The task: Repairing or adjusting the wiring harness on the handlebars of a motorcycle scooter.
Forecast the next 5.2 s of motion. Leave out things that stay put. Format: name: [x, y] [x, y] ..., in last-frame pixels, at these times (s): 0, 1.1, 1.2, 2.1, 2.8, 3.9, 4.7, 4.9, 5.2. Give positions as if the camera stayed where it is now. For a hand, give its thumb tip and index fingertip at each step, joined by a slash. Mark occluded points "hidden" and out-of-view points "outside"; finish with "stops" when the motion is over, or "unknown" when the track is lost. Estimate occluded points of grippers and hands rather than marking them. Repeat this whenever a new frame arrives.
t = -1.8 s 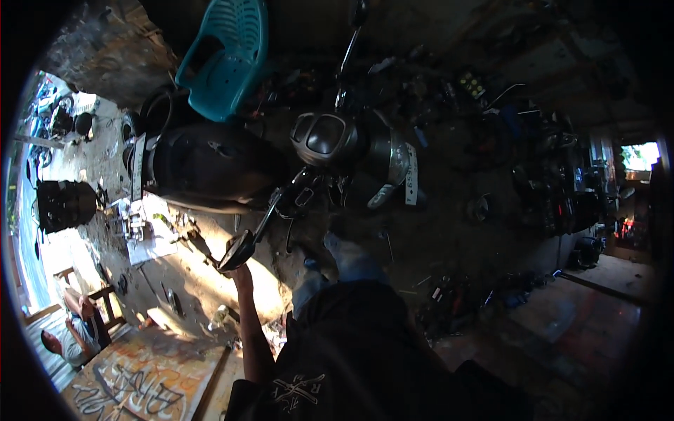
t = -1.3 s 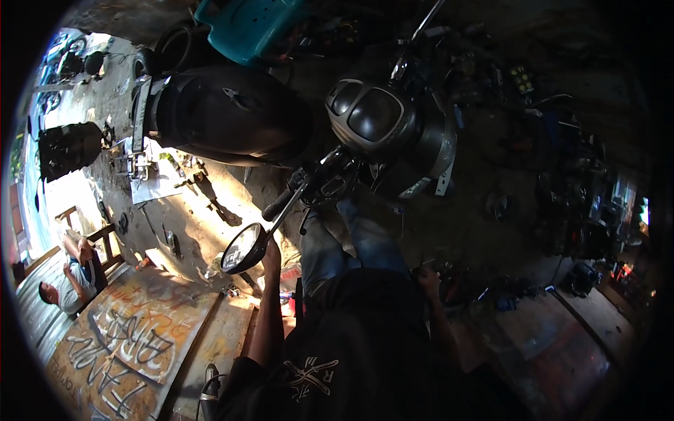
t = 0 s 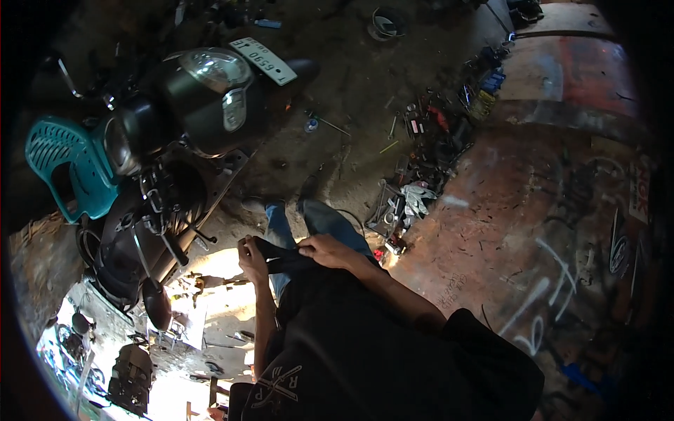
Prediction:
black cloth rag: [278, 257] [304, 232] [296, 235] [293, 230] [277, 203] [384, 144] [387, 146] [388, 145] [390, 156]
small metal screw: hidden hidden hidden hidden hidden hidden [274, 52] [275, 50] [295, 52]
left hand: [248, 237]/[250, 242] [271, 258]/[280, 254] [259, 271]/[265, 262] [297, 245]/[296, 247] [280, 215]/[275, 211] [350, 152]/[359, 162] [374, 150]/[377, 155] [377, 148]/[378, 153] [376, 159]/[377, 160]
right hand: [298, 254]/[298, 246] [336, 225]/[330, 213] [337, 225]/[331, 216] [350, 223]/[356, 219] [390, 119]/[390, 121] [283, 57]/[279, 55] [282, 54]/[278, 52] [283, 54]/[277, 50] [295, 52]/[296, 52]

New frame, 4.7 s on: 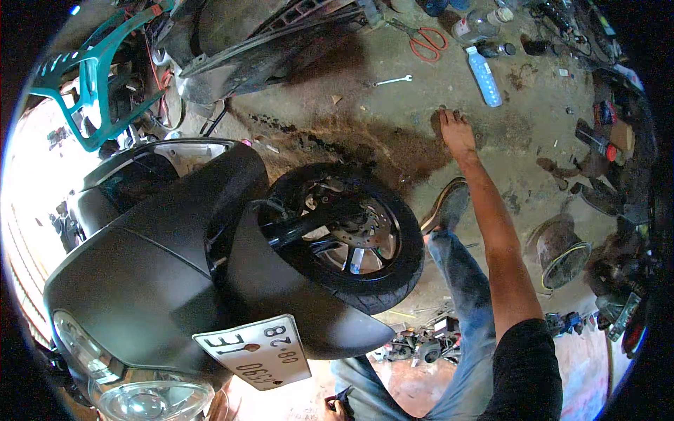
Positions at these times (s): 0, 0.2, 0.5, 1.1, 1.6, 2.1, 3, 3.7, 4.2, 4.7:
black cloth rag: [340, 400] [342, 399] [328, 408] outside outside outside outside [139, 419] [138, 414] [131, 412]
small metal screw: [443, 108] [448, 108] [448, 188] outside outside outside outside outside outside [130, 419]
right hand: [446, 125]/[446, 115] [448, 125]/[448, 111] [448, 188]/[453, 183] outside outside outside outside outside outside outside

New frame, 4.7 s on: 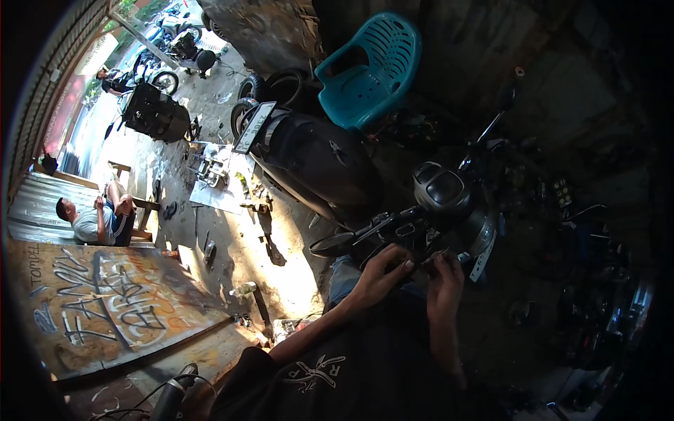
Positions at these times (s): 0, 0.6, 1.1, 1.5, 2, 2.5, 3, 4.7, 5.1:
black cloth rag: [395, 268] [404, 268] [423, 286] [428, 284] [431, 300] [419, 284] [404, 273] hidden hidden
small metal screw: [417, 264] [421, 263] [447, 253] [444, 258] [445, 261] [435, 264] [426, 260] [422, 267] [419, 267]
left hand: [411, 264]/[410, 262] [414, 260]/[413, 254] [427, 293]/[429, 284] [429, 291]/[433, 281] [436, 308]/[439, 298] [430, 288]/[432, 277] [417, 277]/[419, 272] [414, 273]/[422, 273] [409, 270]/[415, 273]
right hand: [439, 258]/[441, 254] [426, 266]/[428, 265] [452, 252]/[458, 250] [453, 256]/[453, 246] [452, 259]/[453, 252] [439, 264]/[441, 258] [430, 263]/[432, 255] [426, 273]/[427, 265] [425, 272]/[426, 264]

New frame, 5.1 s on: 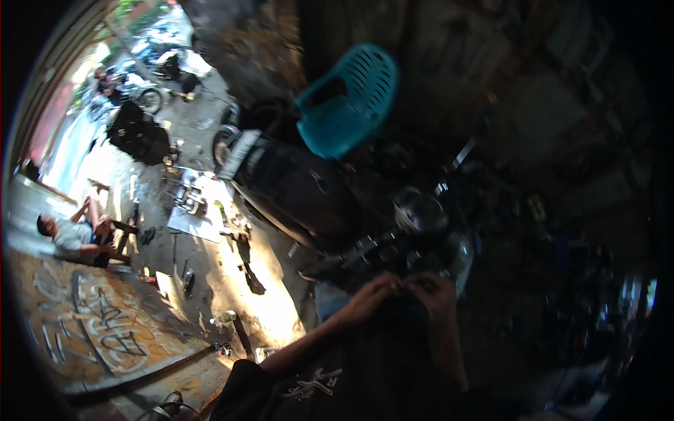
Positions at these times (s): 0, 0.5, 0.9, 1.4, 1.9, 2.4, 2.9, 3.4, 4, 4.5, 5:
black cloth rag: hidden hidden [323, 256] [316, 258] [315, 260] [313, 261] stops
small metal screw: [402, 283] [408, 258] [394, 251] [391, 251] [391, 251] hidden hidden hidden hidden hidden hidden
left hand: [393, 287]/[399, 290] [359, 276]/[367, 290] [331, 278]/[333, 276] [344, 273]/[336, 255] [343, 271]/[338, 256] [340, 270]/[338, 258] [340, 270]/[338, 258] [339, 269]/[338, 259] [338, 269]/[338, 257] [340, 269]/[339, 260] [343, 272]/[342, 262]
right hand: [409, 287]/[409, 280] [410, 264]/[412, 260] [396, 256]/[398, 252] [392, 255]/[396, 253] stops

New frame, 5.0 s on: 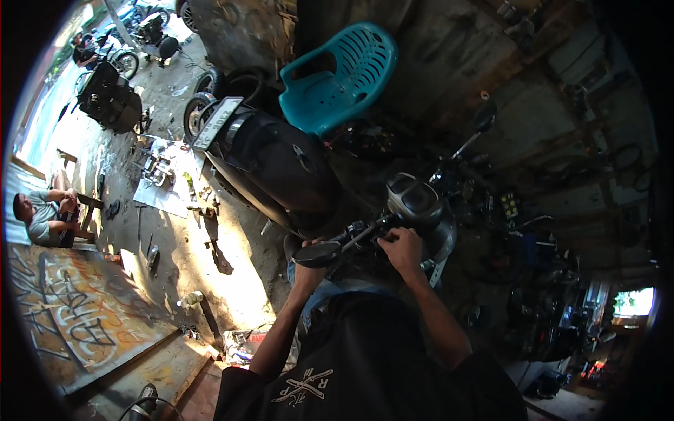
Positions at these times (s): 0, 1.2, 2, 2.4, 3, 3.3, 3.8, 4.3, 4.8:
black cloth rag: [293, 245] hidden hidden hidden hidden hidden hidden [292, 273] [284, 264]
left hand: [328, 256]/[327, 245] [319, 255]/[318, 242] [321, 253]/[319, 241] [315, 256]/[320, 243] [315, 254]/[319, 242] [320, 249]/[313, 244] [319, 247]/[311, 244] [315, 243]/[305, 237] [315, 242]/[309, 232]
right hand: [381, 240]/[387, 241] [374, 239]/[376, 232] [373, 235]/[378, 235] [375, 235]/[384, 241] [374, 236]/[379, 231] [375, 235]/[376, 231] [373, 234]/[374, 230] [357, 233]/[365, 232] [366, 229]/[369, 228]

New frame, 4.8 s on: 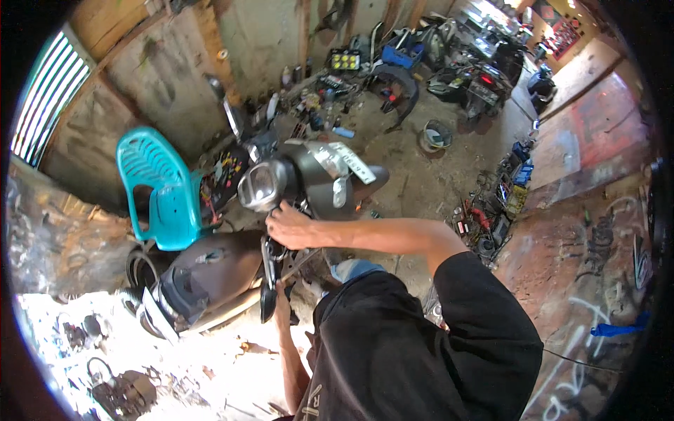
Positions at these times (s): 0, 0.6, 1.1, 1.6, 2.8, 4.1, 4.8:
black cloth rag: [292, 314] [296, 319] [311, 304] [350, 287] [308, 277] [300, 270] [303, 271]
left hand: [279, 282]/[273, 279] [278, 300]/[275, 297] [301, 293]/[305, 285] [335, 264]/[336, 259] [296, 259]/[286, 258] [291, 252]/[284, 248] [290, 251]/[282, 245]
right hand: [280, 237]/[281, 232] [331, 211]/[335, 210] [355, 267]/[358, 267] [357, 272]/[362, 271] [291, 228]/[296, 221] [293, 238]/[295, 233] [284, 240]/[293, 231]

